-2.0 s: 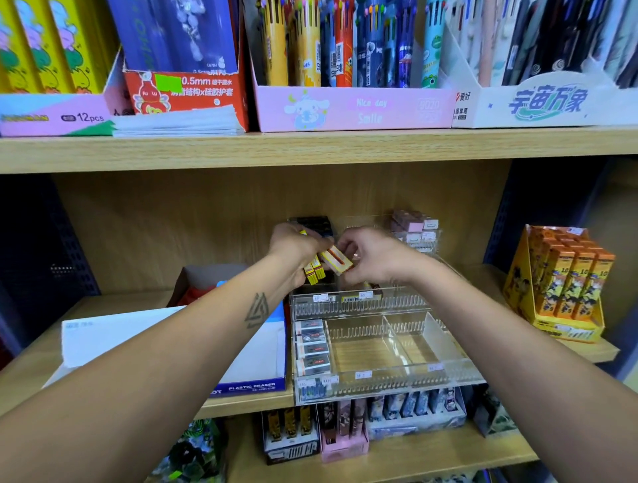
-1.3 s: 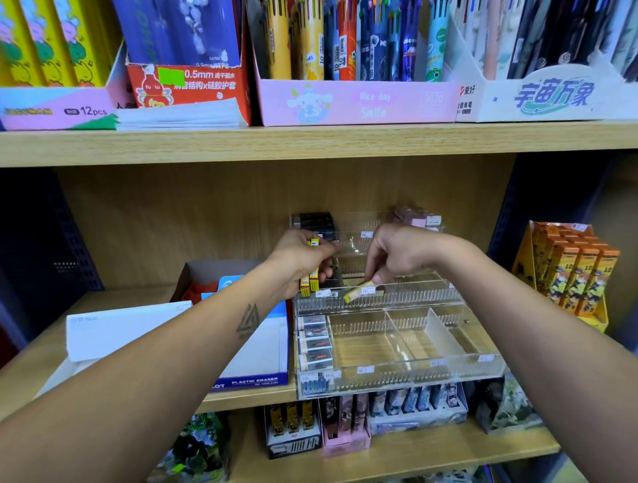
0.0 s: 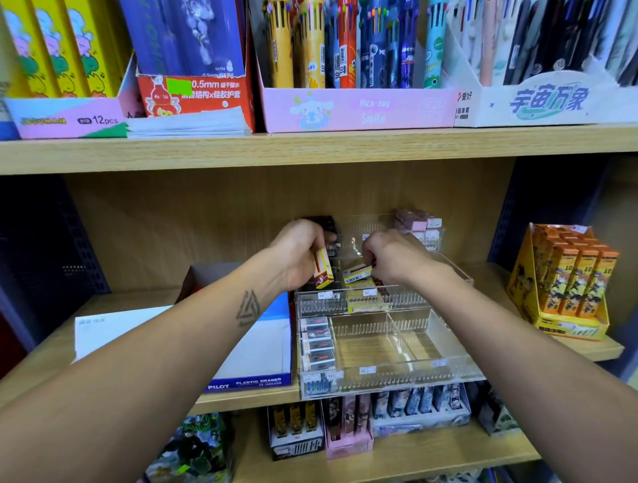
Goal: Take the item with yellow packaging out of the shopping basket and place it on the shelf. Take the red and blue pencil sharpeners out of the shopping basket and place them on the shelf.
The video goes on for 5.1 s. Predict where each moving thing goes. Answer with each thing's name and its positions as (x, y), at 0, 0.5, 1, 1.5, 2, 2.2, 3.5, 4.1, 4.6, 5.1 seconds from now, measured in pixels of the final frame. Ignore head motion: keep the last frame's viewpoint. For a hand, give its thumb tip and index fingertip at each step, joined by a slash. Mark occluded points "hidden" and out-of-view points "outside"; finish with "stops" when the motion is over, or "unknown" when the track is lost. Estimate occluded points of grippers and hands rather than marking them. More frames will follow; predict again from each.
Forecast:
yellow packaged eraser: (323, 267) (338, 254) (358, 267) (359, 279) (357, 281) hidden hidden hidden hidden hidden
left hand: (320, 250)/(334, 242) (332, 250)/(325, 238) (348, 263)/(330, 252) (338, 300)/(330, 285) (336, 300)/(329, 286) (325, 302)/(327, 293) outside outside outside outside
right hand: (384, 265)/(370, 261) (378, 263)/(365, 261) (370, 282)/(368, 263) (379, 286)/(371, 277) (361, 278)/(354, 273) (346, 298)/(331, 292) outside outside outside outside

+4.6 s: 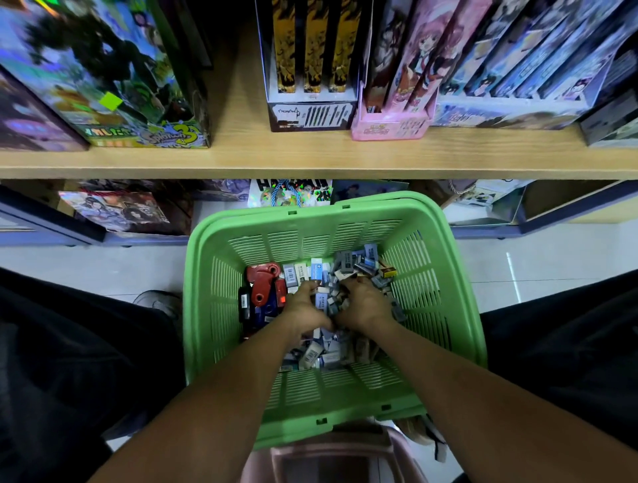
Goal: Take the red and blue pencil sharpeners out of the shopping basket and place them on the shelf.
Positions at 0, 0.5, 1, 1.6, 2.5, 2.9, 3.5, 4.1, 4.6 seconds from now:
red pencil sharpener: (263, 272) (263, 272) (263, 272) (263, 272) (263, 272) (263, 272) (278, 280) (287, 262) (275, 266)
blue pencil sharpener: (265, 313) hidden hidden hidden hidden hidden hidden (284, 309) (276, 284)
left hand: (336, 329)/(318, 283) (331, 319)/(323, 291) (340, 295)/(324, 284) (264, 285)/(267, 278) (264, 304)/(242, 274) (283, 307)/(253, 280) (297, 314)/(278, 288) (281, 284)/(284, 285) (268, 269)/(271, 270)
right hand: (335, 318)/(340, 283) (334, 316)/(332, 288) (329, 305)/(336, 283) (313, 287)/(308, 274) (276, 307)/(280, 269) (283, 302)/(281, 287) (291, 303)/(279, 292) (281, 284)/(278, 286) (279, 260)/(287, 261)

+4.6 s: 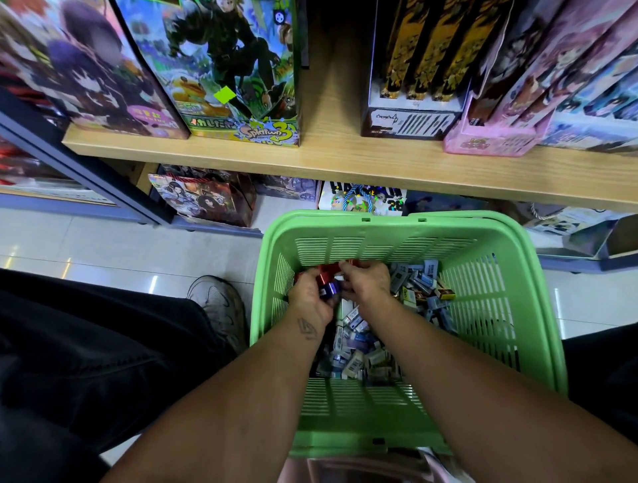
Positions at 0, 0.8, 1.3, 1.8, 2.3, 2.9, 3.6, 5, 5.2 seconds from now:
red pencil sharpener: (331, 270) (360, 268) (480, 178) hidden hidden outside outside hidden hidden
blue pencil sharpener: (330, 289) (342, 300) (335, 224) hidden hidden hidden hidden hidden hidden
left hand: (323, 272)/(325, 273) (361, 284)/(356, 285) (449, 228)/(414, 199) unknown
right hand: (336, 264)/(343, 267) (372, 269)/(361, 257) (474, 183)/(473, 137) unknown

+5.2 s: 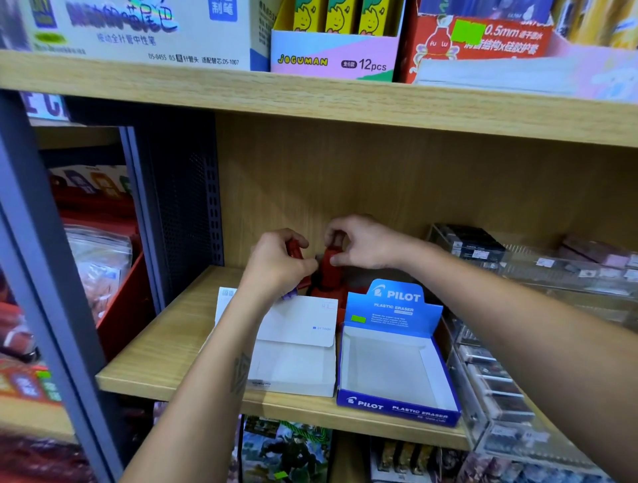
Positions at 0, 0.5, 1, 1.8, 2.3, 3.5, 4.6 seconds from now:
red pencil sharpener: (330, 269) (326, 279) (326, 282) (326, 285) (322, 289) hidden (327, 280)
red pencil sharpener: (295, 252) (289, 254) (294, 265) (289, 263) (291, 257) (377, 248) (362, 279)
blue pencil sharpener: (290, 294) (287, 293) (281, 303) (281, 298) (284, 290) (354, 285) hidden
left hand: (315, 260)/(309, 247) (310, 259)/(305, 247) (313, 281)/(314, 268) (309, 269)/(305, 257) (310, 255)/(303, 234) (364, 300)/(365, 301) (325, 269)/(329, 267)
right hand: (328, 264)/(325, 250) (326, 279)/(323, 262) (325, 280)/(322, 263) (327, 286)/(324, 270) (321, 280)/(314, 273) (375, 246)/(378, 236) (358, 278)/(355, 260)

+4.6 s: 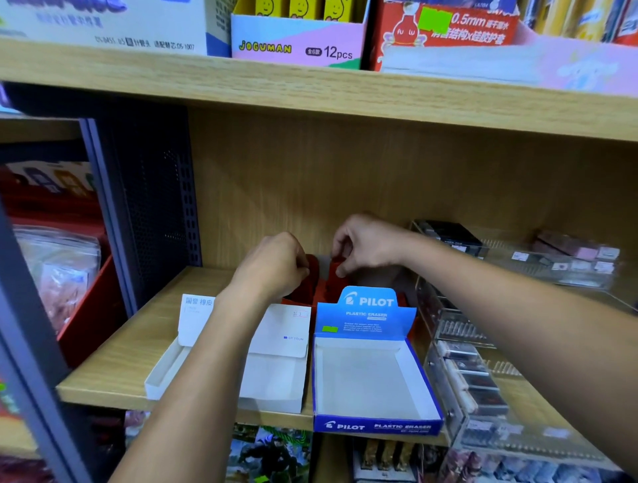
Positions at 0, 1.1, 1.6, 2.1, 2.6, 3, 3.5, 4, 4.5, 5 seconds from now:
blue pencil sharpener: hidden (291, 243) (318, 228) (341, 267) (332, 281) (334, 268) (362, 271) (365, 272) (369, 272) (364, 273)
left hand: (304, 267)/(308, 266) (288, 219)/(292, 200) (313, 227)/(312, 206) (294, 271)/(303, 272) (297, 269)/(303, 272) (298, 268)/(304, 269) (298, 269)/(305, 269) (324, 263)/(311, 273) (310, 270)/(308, 267) (305, 282)/(315, 270)
right hand: (337, 275)/(335, 258) (314, 246)/(304, 237) (329, 242)/(321, 221) (344, 265)/(339, 246) (330, 282)/(329, 272) (338, 262)/(333, 249) (363, 275)/(358, 259) (365, 276)/(357, 260) (366, 275)/(361, 259) (364, 280)/(357, 265)

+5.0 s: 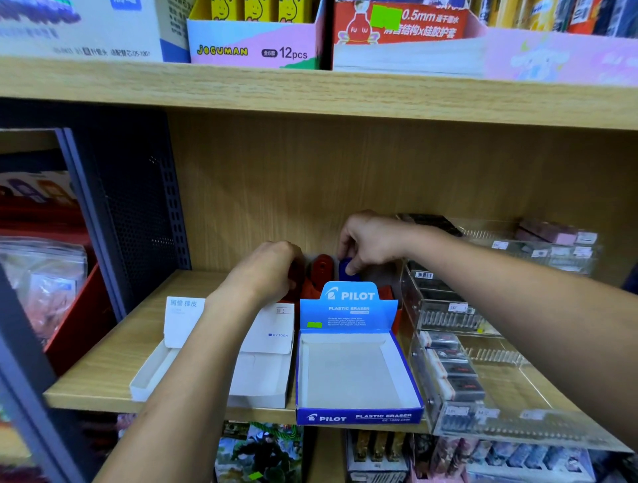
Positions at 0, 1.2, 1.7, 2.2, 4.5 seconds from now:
red pencil sharpener: (296, 278) (307, 305) hidden hidden hidden
left hand: (290, 280)/(300, 268) (379, 456)/(381, 462) outside outside outside
right hand: (348, 276)/(341, 261) (426, 460)/(403, 477) outside outside outside

